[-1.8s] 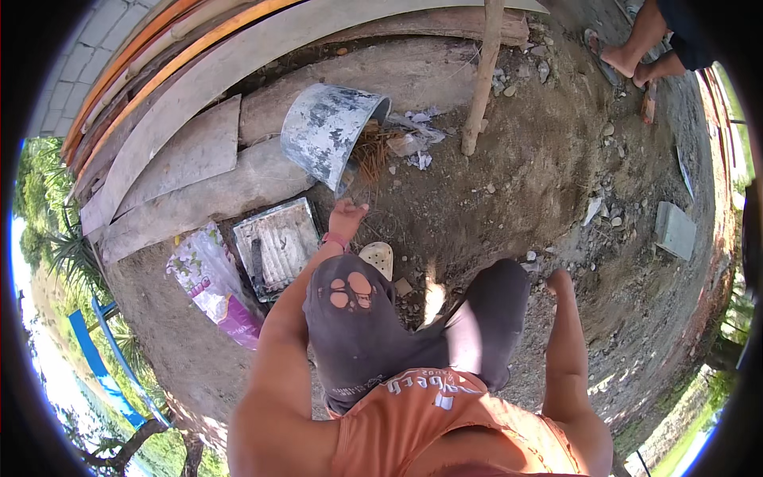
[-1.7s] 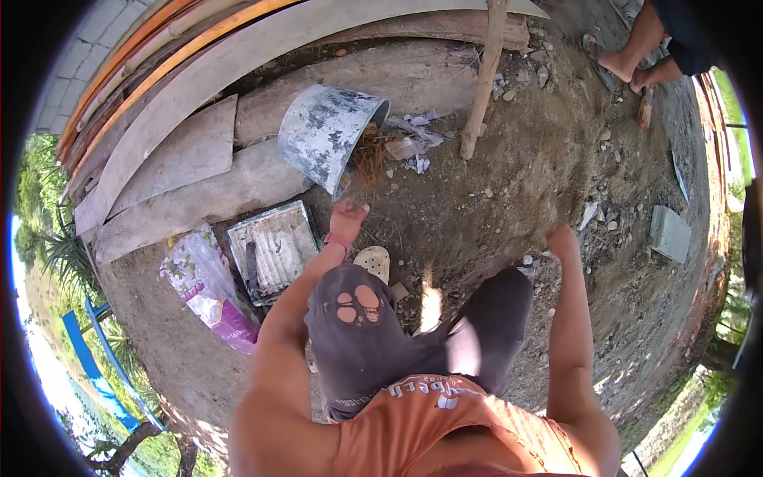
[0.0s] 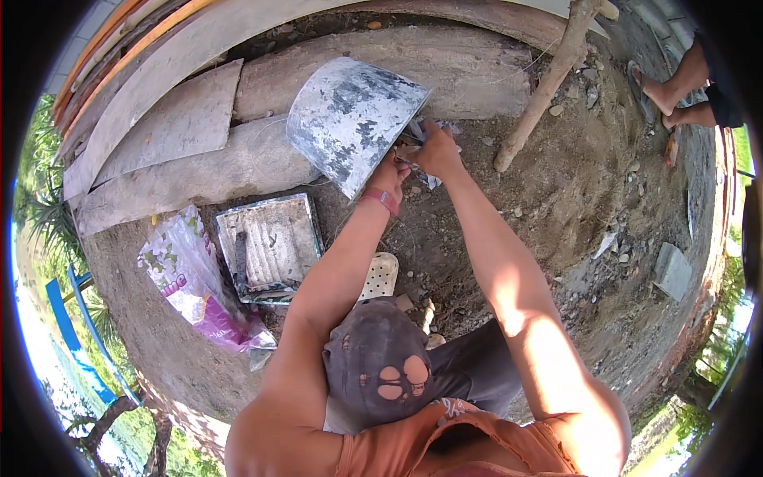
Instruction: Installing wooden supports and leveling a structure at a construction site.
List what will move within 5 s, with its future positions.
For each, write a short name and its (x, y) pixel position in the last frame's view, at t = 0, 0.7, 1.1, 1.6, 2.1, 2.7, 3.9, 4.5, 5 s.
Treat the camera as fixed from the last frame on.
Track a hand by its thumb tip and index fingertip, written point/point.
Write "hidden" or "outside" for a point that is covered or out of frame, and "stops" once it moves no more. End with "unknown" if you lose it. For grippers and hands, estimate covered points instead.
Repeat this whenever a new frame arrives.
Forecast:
paint-stained gray bucket: (355, 123) (304, 99) (360, 122) (504, 220) (508, 230) (512, 238) (512, 236) (526, 249) (534, 254)
crumpled gray plastic bag: (424, 145) (316, 143) (370, 147) (491, 241) (494, 247) (492, 249) (491, 248) (498, 262) (514, 265)
bunch of rusty nails: (401, 155) (369, 128) (343, 106) (497, 199) (501, 207) (494, 205) (491, 205) (502, 230) (514, 223)
thin tangled string: hidden hidden (304, 181) (446, 210) (473, 196) (444, 140) (186, 72) hidden hidden
left hand: (392, 150)/(392, 150) (300, 48)/(315, 43) (296, 154)/(276, 141) (414, 229)/(410, 236) (269, 123)/(340, 111) (361, 156)/(369, 120) (115, 62)/(121, 84) (201, 200)/(180, 196) (332, 238)/(321, 212)
right hand: (407, 152)/(420, 123) (343, 129)/(370, 93) (418, 160)/(419, 134) (521, 272)/(517, 255) (517, 283)/(514, 269) (522, 282)/(515, 274) (525, 279)/(519, 269) (529, 285)/(528, 276) (550, 305)/(546, 295)

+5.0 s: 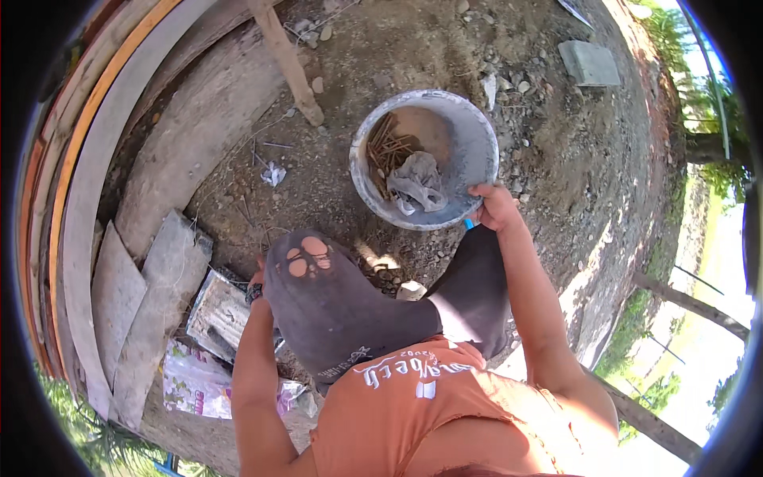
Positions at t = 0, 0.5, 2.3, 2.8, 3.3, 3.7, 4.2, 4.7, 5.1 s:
paint-stained gray bucket: (424, 159) (529, 153) stops
crumpled gray plastic bag: (416, 181) (523, 161) stops
bunch of rusty nails: (389, 147) hidden hidden hidden hidden hidden (499, 133) (499, 133) hidden
few loose nails: hidden hidden (272, 148) (272, 148) (272, 148) (278, 144) (390, 126) (528, 127) hidden
left hand: (273, 272)/(252, 261) (227, 282)/(235, 285) (203, 212)/(203, 216) (246, 203)/(234, 206) (245, 165)/(239, 166) (270, 148)/(256, 155) (273, 151)/(271, 144) (529, 105)/(509, 100) (316, 171)/(306, 172)
right hand: (479, 189)/(471, 183) (523, 186)/(518, 182) (494, 217)/(490, 208) (489, 209)/(485, 203) (494, 212)/(491, 206) (499, 216)/(495, 209) (487, 223)/(484, 217) (474, 213)/(469, 209) (506, 228)/(501, 220)

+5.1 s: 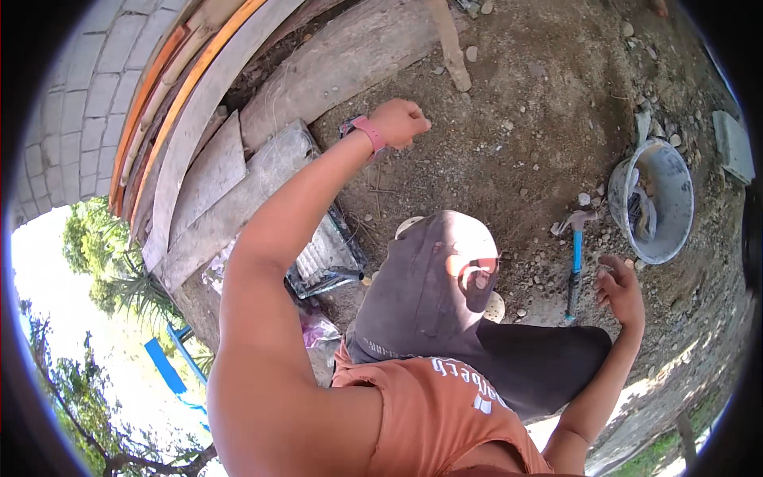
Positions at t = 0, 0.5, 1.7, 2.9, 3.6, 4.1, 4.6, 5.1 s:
long thin plywood strip: (203, 101) (203, 101) (203, 101) (203, 101) (203, 101) (203, 101) (203, 101) (243, 45)
left hand: (431, 136)/(422, 136) (381, 198)/(374, 193) (336, 183)/(331, 184) (392, 207)/(391, 210) (379, 227)/(372, 230) (392, 193)/(383, 192) (350, 26)/(360, 36) (298, 10)/(308, 14)
right hand: (602, 272)/(601, 262) (591, 259)/(591, 252) (593, 263)/(592, 255) (594, 267)/(592, 259) (596, 258)/(594, 250) (581, 254)/(580, 246) (576, 246)/(576, 239) (559, 222)/(558, 223)

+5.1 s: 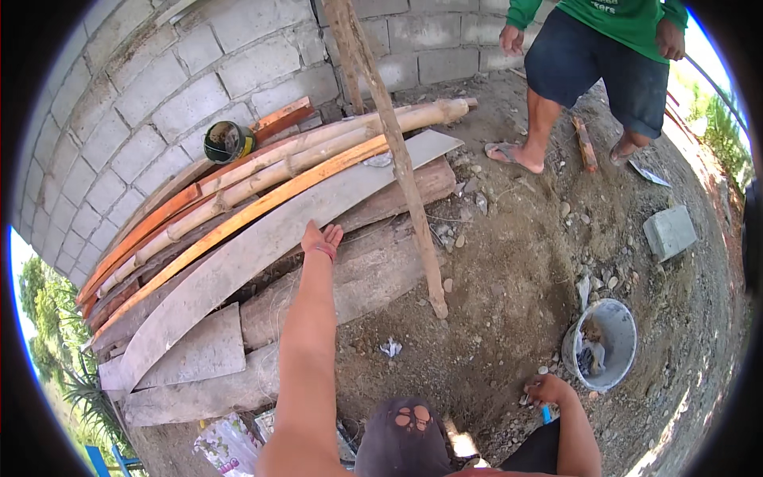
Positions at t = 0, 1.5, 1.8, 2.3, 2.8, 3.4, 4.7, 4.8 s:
long thin plywood strip: (265, 242) (261, 257) (271, 252) (140, 149) outside stops
left hand: (310, 218)/(316, 222) (227, 317)/(231, 313) (272, 257)/(281, 253) (69, 376)/(65, 329) (438, 311)/(435, 313) (464, 351)/(453, 349) (461, 344)/(450, 343) (461, 344)/(451, 343)
right hand: (527, 390)/(527, 390) (507, 370)/(504, 367) (512, 370)/(509, 365) (521, 343)/(523, 344) (494, 375)/(492, 372) (508, 363)/(505, 363) unknown

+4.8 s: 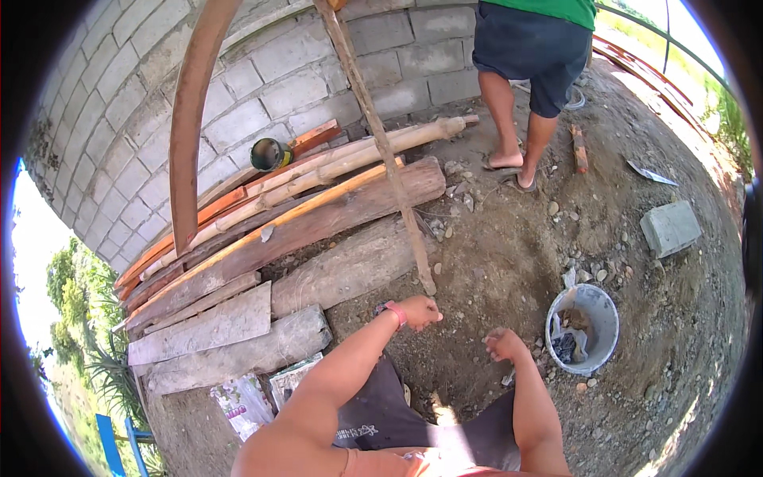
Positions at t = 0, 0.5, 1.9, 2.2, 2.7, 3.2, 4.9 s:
blue-handled claw hammer: hidden hidden hidden hidden (527, 378) (527, 378) (599, 374)
left hand: (441, 317)/(435, 318) (441, 316)/(435, 317) (441, 310)/(435, 312) (437, 312)/(431, 314) (424, 306)/(422, 308) (442, 333)/(436, 335) (326, 129)/(326, 138)

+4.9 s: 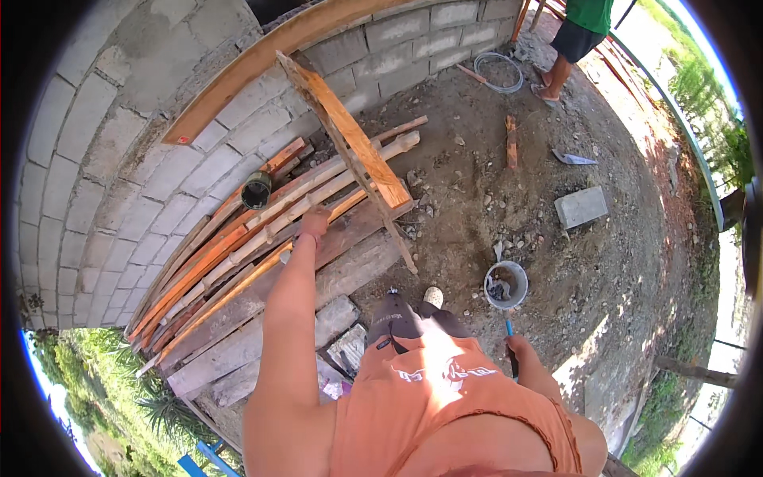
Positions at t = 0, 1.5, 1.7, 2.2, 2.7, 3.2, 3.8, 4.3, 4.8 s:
blue-handled claw hammer: (510, 333) (498, 326) (515, 318) (533, 340) (525, 319) (526, 316) (533, 304) (522, 313) (526, 306)
rough wooden pole: (352, 161) (440, 212) (444, 160) (418, 138) (409, 120) (414, 145) (393, 208) (361, 210) (362, 242)
left hand: (342, 207)/(339, 207) (457, 226)/(458, 213) (498, 158)/(482, 159) outside (472, 66)/(444, 65) (458, 153)/(449, 138) (423, 208)/(404, 197) (403, 205)/(387, 192) (413, 228)/(403, 231)
right hand: (505, 344)/(505, 349) (494, 336)/(494, 343) (510, 325)/(510, 332) (523, 348)/(524, 354) (518, 330)/(518, 335) (519, 321)/(518, 327) (526, 310)/(527, 317) (516, 323)/(518, 326) (520, 314)/(521, 318)

